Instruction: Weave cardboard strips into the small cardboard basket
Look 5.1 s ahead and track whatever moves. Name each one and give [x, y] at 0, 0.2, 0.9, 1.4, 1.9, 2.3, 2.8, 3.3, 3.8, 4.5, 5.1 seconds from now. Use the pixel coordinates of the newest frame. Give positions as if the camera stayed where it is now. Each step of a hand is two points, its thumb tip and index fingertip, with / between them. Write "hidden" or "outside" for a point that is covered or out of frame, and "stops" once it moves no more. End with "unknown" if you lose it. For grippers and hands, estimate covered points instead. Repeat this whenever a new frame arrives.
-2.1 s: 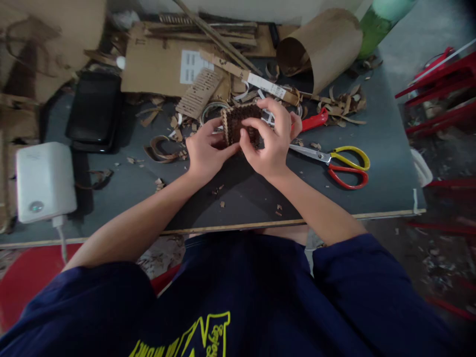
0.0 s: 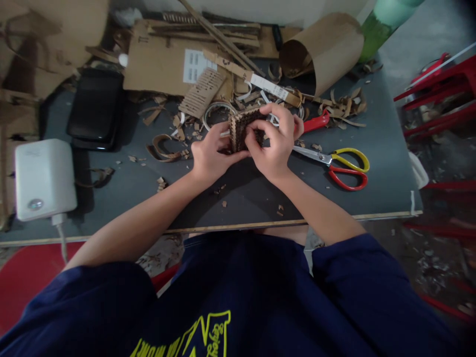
small square cardboard basket: [242, 129] [242, 129] [240, 122] [236, 125] [232, 124] [230, 122] [228, 124] [231, 127] [235, 132] [239, 137] [238, 136]
left hand: [250, 157]/[232, 126] [251, 158]/[232, 126] [225, 122]/[220, 112] [228, 129]/[221, 122] [226, 131]/[218, 125] [222, 131]/[216, 126] [221, 128]/[216, 126] [220, 126]/[219, 125] [215, 122]/[211, 114] [234, 133]/[219, 104] [239, 134]/[227, 107]
right hand: [249, 130]/[248, 130] [250, 129]/[248, 128] [256, 116]/[260, 99] [243, 126]/[243, 128] [235, 137]/[239, 128] [232, 143]/[237, 130] [231, 142]/[236, 132] [237, 137]/[239, 132] [242, 129]/[244, 132] [245, 125]/[244, 120] [245, 126]/[245, 122]

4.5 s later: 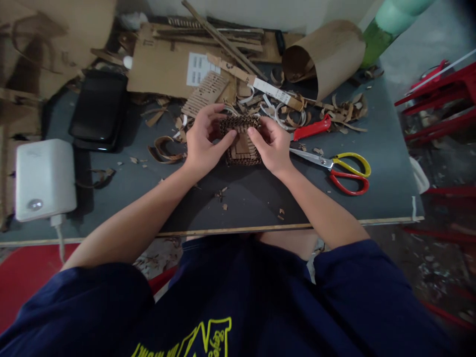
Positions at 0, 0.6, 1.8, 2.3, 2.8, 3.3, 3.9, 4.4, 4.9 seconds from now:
small square cardboard basket: [241, 140] [236, 135] [239, 121] [239, 125] [241, 136] [244, 139] [239, 132] [240, 155] [240, 157]
left hand: [236, 136]/[222, 107] [242, 138]/[230, 111] [240, 137]/[231, 116] [238, 133]/[230, 111] [244, 145]/[234, 119] [244, 149]/[237, 122] [241, 137]/[230, 112] [239, 147]/[240, 131] [233, 152]/[226, 132]
right hand: [248, 129]/[247, 124] [248, 130]/[248, 125] [251, 129]/[252, 113] [264, 121]/[252, 131] [256, 128]/[253, 130] [256, 128]/[252, 129] [257, 128]/[249, 122] [272, 118]/[274, 106] [275, 117]/[274, 105]

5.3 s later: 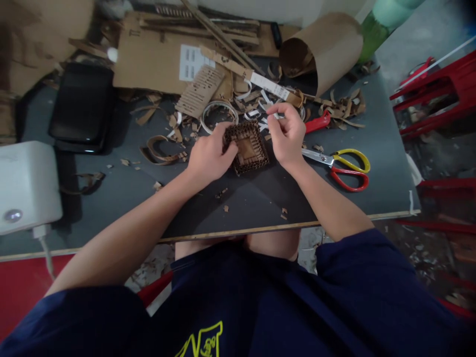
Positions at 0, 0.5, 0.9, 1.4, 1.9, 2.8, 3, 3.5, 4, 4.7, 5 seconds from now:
small square cardboard basket: [248, 148] [246, 151] [246, 158] stops
thin roll of white tape: [219, 117] [219, 117] [221, 118] [213, 106] [208, 102] [197, 107] [199, 106] [198, 107] [198, 105] [199, 109] [199, 109]
left hand: [231, 145]/[231, 126] [234, 146]/[236, 127] [220, 135]/[225, 121] [203, 107]/[207, 106] [203, 103]/[206, 102] [218, 129]/[229, 122] [217, 126]/[227, 123] [210, 121]/[223, 123] [215, 125]/[226, 126] [236, 192]/[250, 138] [240, 190]/[255, 134]
right hand: [268, 116]/[262, 117] [257, 122]/[258, 130] [258, 130]/[258, 131] [273, 121]/[265, 112] [269, 125]/[266, 125] [286, 116]/[276, 111] [297, 108]/[287, 109] [269, 129]/[268, 134] [283, 110]/[276, 98] [273, 117]/[267, 108] [270, 121]/[263, 111]

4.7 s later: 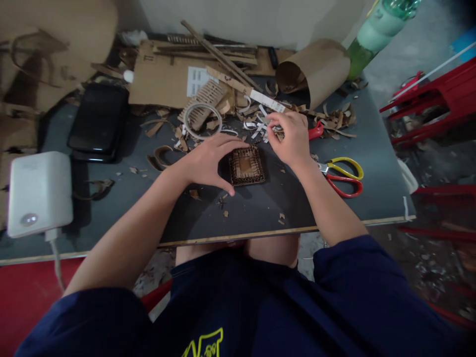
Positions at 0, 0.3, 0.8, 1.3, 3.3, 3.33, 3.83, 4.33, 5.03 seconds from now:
ribbed corrugated cardboard piece: [206, 100] [206, 100] [206, 100] [207, 102] [207, 128] [209, 130] [212, 136] [210, 135] [215, 140]
scissors with red and yellow handles: [325, 170] [325, 170] [325, 170] [325, 170] [331, 173] [332, 171] [285, 184] [283, 183] [280, 181]
left hand: [235, 197]/[250, 147] [240, 196]/[254, 143] [240, 189]/[251, 151] [240, 176]/[249, 152] [233, 141]/[226, 138] [234, 142]/[226, 139] [240, 153]/[225, 144] [239, 152]/[226, 145] [241, 156]/[230, 148]
right hand: [270, 128]/[265, 120] [267, 132]/[261, 122] [247, 114]/[240, 102] [222, 108]/[214, 94] [319, 189]/[328, 186] [321, 189]/[325, 187] [284, 215]/[290, 202] unknown

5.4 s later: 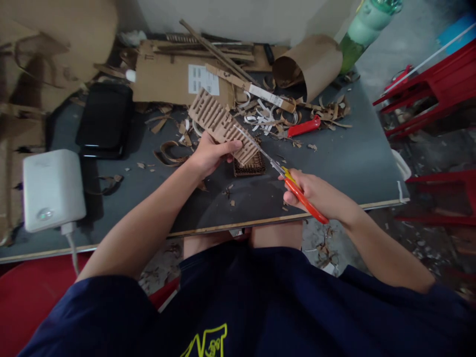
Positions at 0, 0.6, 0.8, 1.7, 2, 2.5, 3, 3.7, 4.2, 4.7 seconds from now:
ribbed corrugated cardboard piece: [224, 126] [224, 126] [223, 125] [225, 129] [228, 130] [233, 136] [236, 139] [246, 147] [246, 147] [254, 158]
scissors with red and yellow handles: [281, 171] [282, 171] [282, 172] [284, 176] stops
left hand: [246, 146]/[232, 139] [245, 146]/[232, 138] [246, 147]/[234, 137] [248, 151]/[237, 141] [249, 148]/[239, 145] [254, 157]/[245, 153] [238, 138]/[229, 133] [243, 145]/[237, 142] [243, 147]/[239, 144] [251, 158]/[244, 155]
right hand: [276, 195]/[283, 186] [275, 196]/[287, 191] [277, 195]/[291, 194] [275, 191]/[299, 199] [274, 187]/[304, 197] [274, 190]/[297, 198] [280, 191]/[302, 199] [276, 191]/[298, 194] [276, 186]/[302, 197] [275, 191]/[291, 187]

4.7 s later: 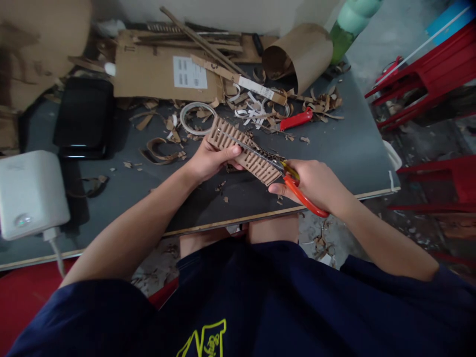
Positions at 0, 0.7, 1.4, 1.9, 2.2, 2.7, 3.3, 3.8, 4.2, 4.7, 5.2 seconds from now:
ribbed corrugated cardboard piece: [245, 152] [241, 149] [244, 153] [245, 157] [246, 157] [245, 157] [251, 169] [250, 167] [250, 166] [250, 164] [241, 153]
scissors with red and yellow handles: [280, 169] [274, 166] [273, 167] [271, 166] [271, 165] [269, 165] [264, 165] [264, 163] [264, 162] [265, 159] [281, 139]
left hand: [241, 151]/[235, 149] [235, 141]/[229, 143] [232, 142]/[230, 148] [242, 148]/[237, 150] [240, 149]/[238, 151] [242, 150]/[236, 153] [249, 162]/[245, 165] [249, 155]/[244, 159] [249, 155]/[246, 157] [249, 154]/[245, 156] [241, 140]/[232, 142]
right hand: [268, 185]/[285, 181] [264, 181]/[286, 186] [262, 187]/[285, 188] [260, 179]/[284, 189] [260, 177]/[287, 189] [260, 175]/[284, 189] [257, 178]/[276, 184] [256, 172]/[280, 188] [256, 172]/[281, 187] [258, 170]/[284, 185] [267, 168]/[279, 177]

